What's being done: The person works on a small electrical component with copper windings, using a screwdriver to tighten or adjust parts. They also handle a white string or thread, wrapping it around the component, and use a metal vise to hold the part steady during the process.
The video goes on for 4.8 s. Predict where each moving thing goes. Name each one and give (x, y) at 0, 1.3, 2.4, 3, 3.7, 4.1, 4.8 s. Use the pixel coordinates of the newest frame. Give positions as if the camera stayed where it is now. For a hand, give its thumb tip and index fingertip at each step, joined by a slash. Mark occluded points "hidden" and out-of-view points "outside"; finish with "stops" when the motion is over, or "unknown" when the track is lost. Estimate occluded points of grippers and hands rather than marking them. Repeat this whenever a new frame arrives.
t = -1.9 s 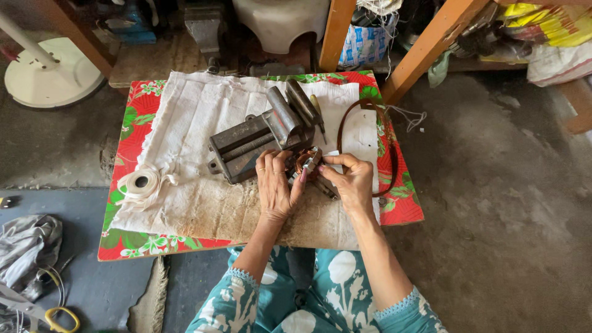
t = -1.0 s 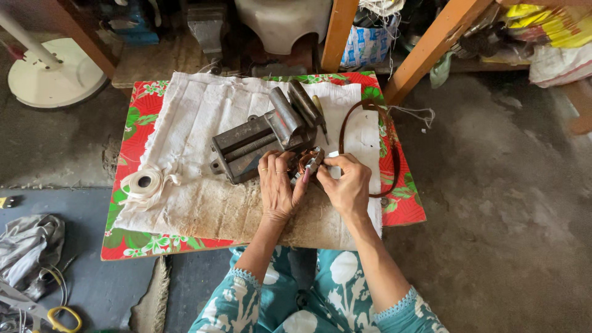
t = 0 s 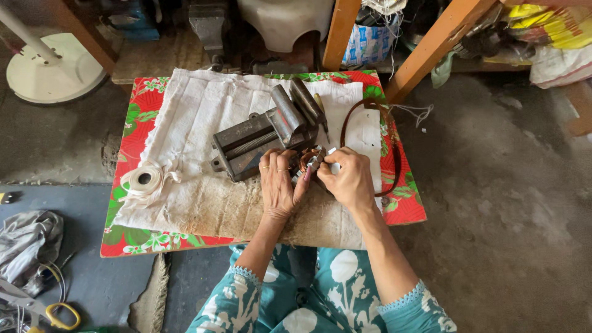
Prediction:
copper-wound motor stator with shaft: (311, 162) (306, 174) (307, 170) (307, 161) (308, 163) stops
left hand: (310, 171)/(293, 150) (311, 195)/(291, 163) (298, 197)/(289, 181) (296, 173)/(286, 161) (301, 173)/(294, 159) (304, 175)/(294, 161) (309, 180)/(296, 158)
right hand: (322, 163)/(327, 159) (341, 182)/(339, 175) (323, 156)/(311, 145) (335, 153)/(328, 147) (335, 154)/(328, 149) (336, 153)/(328, 148) (337, 152)/(340, 144)

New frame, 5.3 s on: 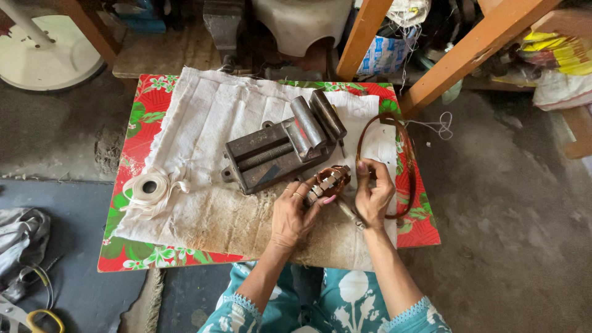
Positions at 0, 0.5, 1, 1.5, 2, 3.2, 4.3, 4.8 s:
yellow-handled screwdriver: (339, 137) (339, 137) (339, 137) (339, 137) (339, 137) (340, 126) (360, 220) (348, 224)
left hand: (325, 199)/(315, 175) (326, 201)/(315, 172) (326, 202)/(315, 173) (325, 201)/(315, 173) (324, 201)/(315, 172) (328, 199)/(304, 164) stops
right hand: (361, 164)/(361, 162) (370, 166)/(364, 165) (344, 205)/(344, 187) (342, 201)/(342, 188) (342, 195)/(341, 192) (344, 144)/(348, 138) (343, 194)/(353, 194) (333, 197)/(343, 198)

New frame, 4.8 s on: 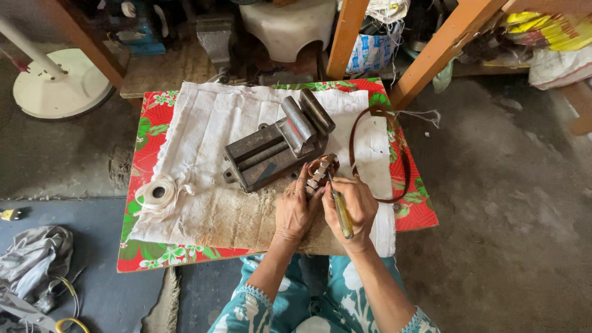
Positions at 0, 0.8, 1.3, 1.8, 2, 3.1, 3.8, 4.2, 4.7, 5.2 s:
yellow-handled screwdriver: (340, 207) (328, 215) (329, 216) (344, 213) (346, 212) (334, 212) (338, 211) (335, 212) (335, 212) (340, 210)
left hand: (325, 189)/(303, 161) (319, 190)/(304, 162) (318, 191)/(303, 163) (330, 192)/(293, 151) (332, 192)/(310, 150) stops

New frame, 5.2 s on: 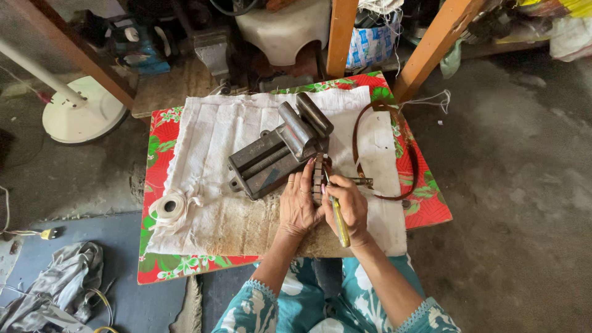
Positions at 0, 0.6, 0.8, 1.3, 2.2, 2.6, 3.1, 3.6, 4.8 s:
yellow-handled screwdriver: (338, 215) (336, 215) (342, 210) (352, 198) (341, 210) (340, 213) (349, 198) (365, 157) (396, 168)
left hand: (334, 197)/(307, 159) (331, 196)/(306, 159) (333, 197)/(305, 159) (334, 196)/(306, 159) (335, 197)/(306, 159) (333, 197)/(305, 159) (334, 198)/(305, 160) (335, 196)/(307, 159) (323, 192)/(310, 157)
right hand: (325, 192)/(332, 187) (325, 191)/(329, 188) (327, 188)/(333, 185) (329, 180)/(337, 178) (327, 192)/(328, 184) (326, 193)/(326, 185) (329, 181)/(333, 178) (334, 163)/(341, 161) (359, 169)/(367, 168)

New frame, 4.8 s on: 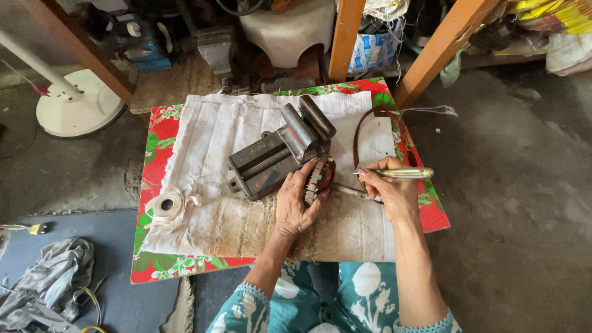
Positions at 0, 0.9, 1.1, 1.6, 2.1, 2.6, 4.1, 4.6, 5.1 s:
copper-wound motor stator with shaft: (318, 180) (318, 179) (317, 182) (322, 190) (318, 190) (322, 191) (330, 197) (329, 192) (329, 192)
yellow-handled screwdriver: (398, 173) (396, 174) (383, 164) (379, 144) hidden hidden hidden (326, 158) (326, 158)
white insulation paper strip: hidden hidden hidden hidden hidden hidden (390, 187) (342, 216) (339, 234)
left hand: (324, 193)/(313, 158) (323, 193)/(312, 159) (321, 198)/(312, 163) (324, 216)/(316, 179) (323, 211)/(308, 174) (326, 215)/(312, 176) (353, 223)/(315, 182) (345, 229)/(333, 212) (339, 231)/(336, 230)
right hand: (361, 172)/(369, 172) (365, 172)/(371, 171) (359, 183)/(369, 187) (364, 168)/(375, 168) (359, 164)/(363, 157) (350, 193)/(352, 181) (390, 180)/(394, 171) (352, 215)/(350, 211) (339, 240)/(339, 232)

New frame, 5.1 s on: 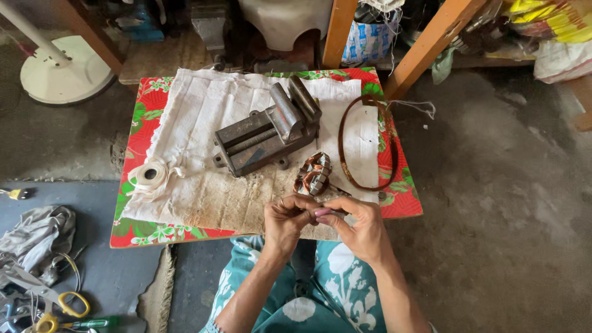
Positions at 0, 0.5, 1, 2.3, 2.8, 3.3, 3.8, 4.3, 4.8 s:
white insulation paper strip: (321, 212) (325, 172) (326, 173) (326, 177) (336, 180) (327, 175) (323, 174) (327, 178) (329, 178)
left hand: (321, 210)/(319, 208) (327, 201)/(312, 164) (324, 199)/(314, 167) stops
right hand: (321, 216)/(321, 209) (331, 176)/(332, 172) (332, 175)/(329, 173) (329, 177)/(329, 174) (333, 177)/(334, 175) (329, 173)/(326, 168) (330, 175)/(322, 170) (332, 174)/(329, 173) (335, 177)/(332, 176)

